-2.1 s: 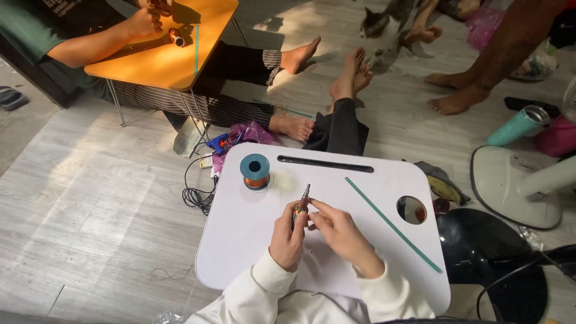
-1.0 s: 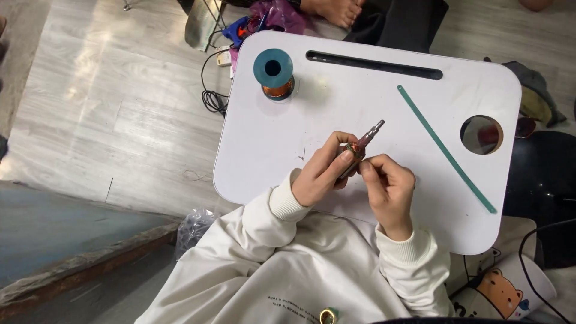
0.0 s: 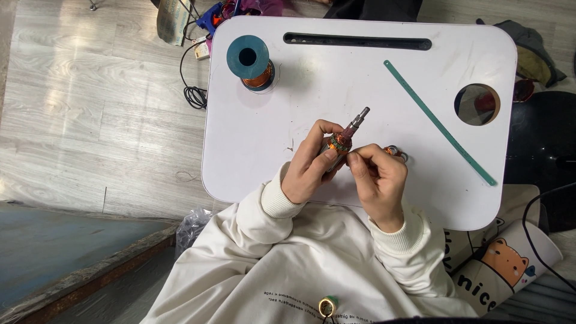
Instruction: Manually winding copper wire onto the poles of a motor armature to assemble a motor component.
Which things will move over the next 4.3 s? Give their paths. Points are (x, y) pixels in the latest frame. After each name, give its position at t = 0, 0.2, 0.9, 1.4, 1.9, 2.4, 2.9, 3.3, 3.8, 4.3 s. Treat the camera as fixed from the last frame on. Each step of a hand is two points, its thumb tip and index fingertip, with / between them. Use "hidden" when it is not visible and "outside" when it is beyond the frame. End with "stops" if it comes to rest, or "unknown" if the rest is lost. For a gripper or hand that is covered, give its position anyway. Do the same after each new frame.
motor armature with metal shaft: (337, 145) (338, 143) (344, 145) (344, 137) (335, 127) (331, 127) (325, 123) (322, 127) (314, 122) (301, 117)
thin copper wire strand: (348, 154) (349, 151) (350, 157) hidden hidden hidden (347, 129) (346, 130) (345, 133) (335, 132)
left hand: (331, 149)/(344, 134) (333, 149)/(346, 134) (342, 159)/(355, 137) (345, 147)/(358, 116) (339, 138)/(349, 115) (337, 137)/(347, 114) (330, 134)/(340, 111) (326, 132)/(336, 113) (317, 126)/(325, 104) (305, 122)/(315, 100)
right hand: (352, 151)/(346, 168) (351, 150)/(346, 166) (351, 154)/(345, 171) (354, 146)/(350, 166) (345, 144)/(344, 153) (347, 141)/(347, 147) (354, 138)/(353, 144) (364, 133)/(359, 148) (365, 149)/(362, 134) (356, 139)/(352, 140)

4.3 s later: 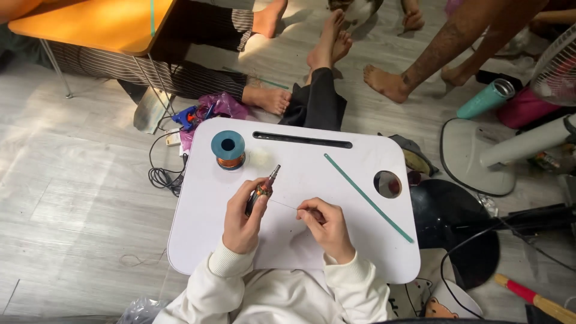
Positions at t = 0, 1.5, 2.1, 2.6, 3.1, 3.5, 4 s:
motor armature with metal shaft: (262, 191) (254, 187) (257, 190) (251, 189) (239, 186) stops
thin copper wire strand: (285, 205) (288, 201) (294, 195) (289, 197) (285, 197) (281, 205) (265, 189)
left hand: (265, 194)/(272, 179) (259, 192)/(265, 176) (262, 194)/(266, 179) (256, 194)/(258, 177) (242, 189)/(244, 175) (241, 188)/(245, 175) (244, 188)/(250, 176)
right hand: (301, 211)/(299, 212) (310, 215)/(309, 215) (316, 197)/(314, 202) (321, 201)/(322, 202) (325, 204)/(326, 204) (310, 208)/(313, 198) (275, 202)/(274, 201)

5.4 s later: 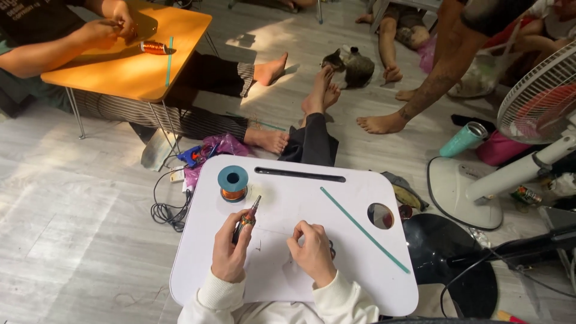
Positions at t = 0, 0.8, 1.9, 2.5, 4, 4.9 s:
motor armature with metal shaft: (247, 221) (241, 221) (240, 232) (223, 227) (276, 244) (283, 242)
thin copper wire strand: (275, 232) (276, 233) (280, 244) (274, 243) (284, 253) (288, 251)
left hand: (251, 227)/(254, 212) (246, 228)/(249, 213) (244, 234)/(244, 218) (221, 232)/(225, 215) (271, 246)/(282, 233) (282, 248)/(290, 230)
right hand: (294, 239)/(298, 242) (305, 237)/(306, 241) (319, 245)/(319, 245) (335, 244)/(334, 245) (284, 249)/(285, 255) (286, 248)/(289, 253)

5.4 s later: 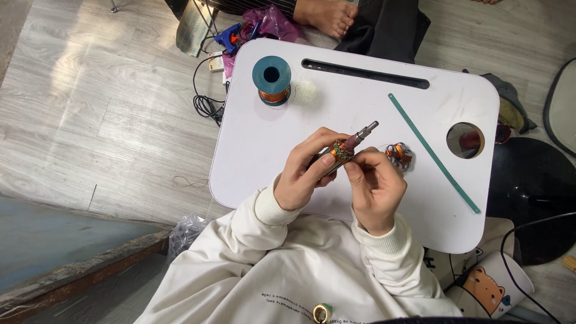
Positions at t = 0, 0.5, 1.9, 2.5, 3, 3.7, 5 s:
left hand: (331, 153)/(350, 140) (333, 155)/(346, 136) (337, 170)/(347, 147) (337, 166)/(351, 143) (334, 162)/(353, 148) (337, 146)/(349, 126) (333, 156)/(348, 135)

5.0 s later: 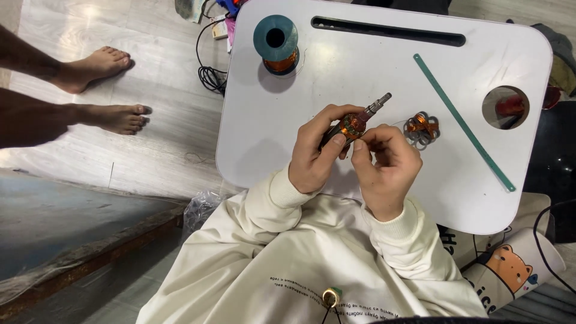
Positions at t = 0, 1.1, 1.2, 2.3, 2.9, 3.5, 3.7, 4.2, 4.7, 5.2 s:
left hand: (342, 132)/(359, 107) (344, 143)/(352, 115) (347, 141)/(353, 113) (347, 146)/(356, 117) (341, 141)/(359, 119) (345, 133)/(363, 106) (346, 138)/(362, 111) (346, 144)/(360, 121) (342, 137)/(361, 108) (346, 147)/(357, 117)

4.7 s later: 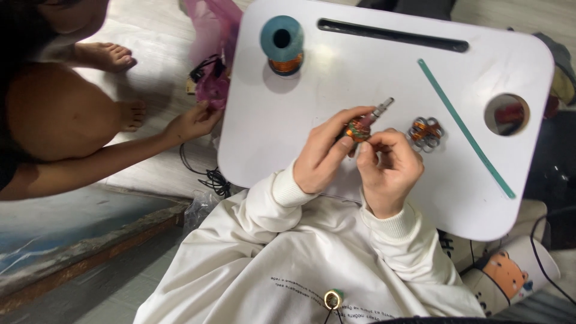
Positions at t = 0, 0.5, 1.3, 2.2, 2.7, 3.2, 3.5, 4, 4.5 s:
left hand: (350, 136)/(371, 107) (354, 146)/(366, 116) (352, 133)/(374, 99) (352, 137)/(363, 113) (352, 127)/(374, 104) (362, 132)/(374, 106) (356, 124)/(372, 105) (346, 118)/(372, 106) (358, 148)/(369, 118)

